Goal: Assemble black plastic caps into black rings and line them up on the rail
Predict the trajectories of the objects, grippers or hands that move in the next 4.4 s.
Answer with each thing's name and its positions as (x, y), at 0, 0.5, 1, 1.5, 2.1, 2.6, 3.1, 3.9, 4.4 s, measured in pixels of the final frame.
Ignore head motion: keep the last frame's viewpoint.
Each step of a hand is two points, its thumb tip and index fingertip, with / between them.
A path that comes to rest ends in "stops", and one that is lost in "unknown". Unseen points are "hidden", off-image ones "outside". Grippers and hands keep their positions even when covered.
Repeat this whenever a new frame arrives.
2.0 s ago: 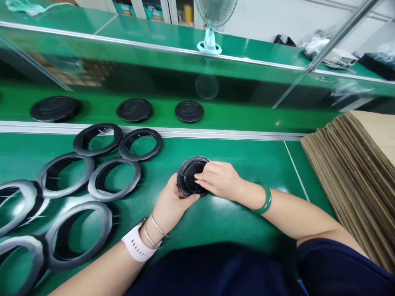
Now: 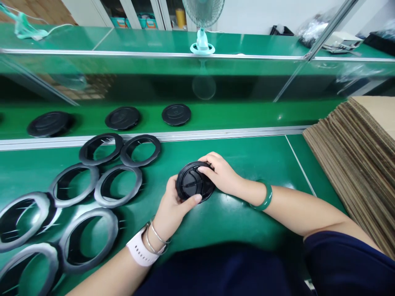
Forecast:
black plastic cap: (196, 183) (195, 186) (197, 186) (195, 187) (206, 160) (242, 110) (242, 106) (235, 111) (229, 111)
black plastic ring: (196, 183) (195, 186) (197, 186) (195, 187) (206, 160) (243, 112) (242, 107) (236, 113) (229, 111)
black plastic ring: (141, 151) (141, 151) (141, 151) (141, 151) (141, 151) (157, 157) (214, 223) (209, 230) (211, 197)
left hand: (200, 194)/(187, 177) (195, 189)/(187, 180) (194, 187)/(187, 179) (194, 187)/(188, 179) (188, 188)/(181, 173) (175, 181)/(168, 161) (206, 215)/(210, 220) (206, 210)/(212, 205) (188, 201)/(187, 179)
right hand: (200, 167)/(198, 166) (198, 174)/(201, 170) (197, 174)/(201, 169) (200, 188)/(198, 174) (208, 155)/(210, 146) (234, 130)/(236, 118) (234, 129)/(234, 121) (233, 130)/(234, 124) (212, 193)/(210, 178)

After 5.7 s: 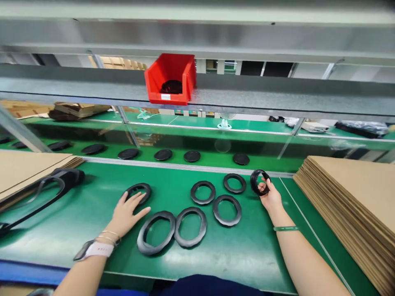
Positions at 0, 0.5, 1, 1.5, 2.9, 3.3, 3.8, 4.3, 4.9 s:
black plastic ring: (260, 183) (247, 182) (236, 174) (231, 183) (227, 178) stops
black plastic cap: hidden hidden hidden hidden (298, 162) (298, 162) (298, 162) (297, 163) (254, 161)
right hand: (267, 177)/(263, 179) (253, 176)/(250, 177) (240, 168)/(239, 172) (236, 172)/(232, 178) (260, 169)/(260, 166) (282, 162)/(288, 160) (279, 162)/(284, 163) (282, 161)/(287, 161) (256, 163)/(251, 159)

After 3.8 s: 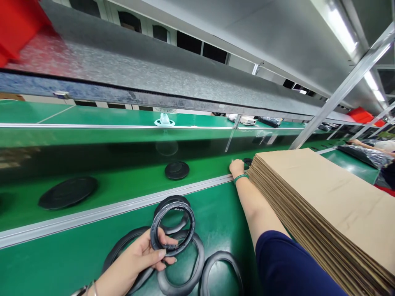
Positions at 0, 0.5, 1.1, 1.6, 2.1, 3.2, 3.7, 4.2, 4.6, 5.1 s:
black plastic cap: (248, 162) (248, 162) (208, 172) (204, 173) (172, 224) (178, 225) (177, 225) (176, 224) (176, 224) (171, 226)
left hand: (168, 247)/(165, 242) (169, 248)/(165, 244) (171, 251)/(165, 243) (170, 246)/(161, 241) (172, 251)/(163, 227) (172, 252)/(162, 230) (171, 253)/(161, 232) (172, 251)/(160, 232) (172, 252)/(161, 233) (172, 253)/(159, 235)
right hand: (231, 162)/(235, 162) (234, 160)/(238, 160) (211, 170)/(205, 167) (205, 170)/(205, 171) (175, 225)/(172, 225) (176, 228)/(173, 229) (178, 228)/(174, 231) (174, 228)/(171, 229) (175, 228)/(173, 229) (173, 231)/(171, 233)

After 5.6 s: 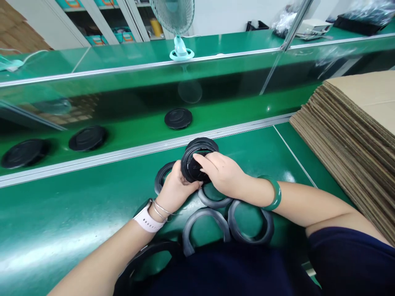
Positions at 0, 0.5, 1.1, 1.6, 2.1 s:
black plastic ring: (197, 162) (198, 165) (200, 171) stops
black plastic cap: (197, 164) (198, 166) (200, 172) stops
left hand: (204, 183)/(191, 168) (204, 183)/(190, 166) (199, 180)/(189, 160) (199, 176)/(191, 161) (197, 175)/(191, 163)
right hand: (205, 167)/(195, 160) (201, 169)/(193, 160) (203, 159)/(203, 157) (202, 159)/(206, 159) (200, 176)/(200, 160)

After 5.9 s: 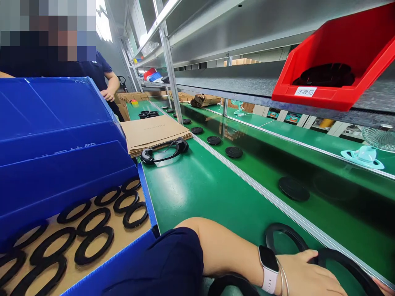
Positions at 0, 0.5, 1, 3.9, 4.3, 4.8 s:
black plastic ring: (347, 275) (354, 289) (365, 291) (341, 270) (345, 273) (342, 264)
black plastic cap: hidden hidden hidden outside (390, 273) (349, 269)
left hand: outside outside (350, 278)/(349, 287) (340, 294)/(322, 269) outside/(322, 263) (344, 294)/(329, 254)

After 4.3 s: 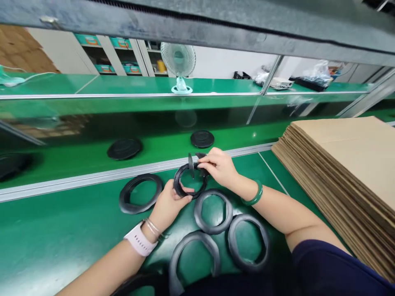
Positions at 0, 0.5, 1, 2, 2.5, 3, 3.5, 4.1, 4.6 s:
black plastic cap: (194, 164) (188, 178) (188, 179) (189, 180) stops
left hand: (194, 196)/(182, 187) (194, 193)/(182, 178) (195, 194)/(182, 182) (192, 195)/(180, 183) (193, 196)/(179, 178) (192, 197)/(178, 181) (191, 197)/(178, 179) (192, 197)/(177, 178) (189, 187)/(181, 177)
right hand: (200, 161)/(199, 162) (189, 180)/(188, 179) (189, 180)/(189, 179) (190, 182)/(189, 182) (188, 182)/(188, 181) (189, 183)/(188, 182) (189, 182)/(182, 176) (188, 181)/(183, 174) (191, 172)/(193, 170)

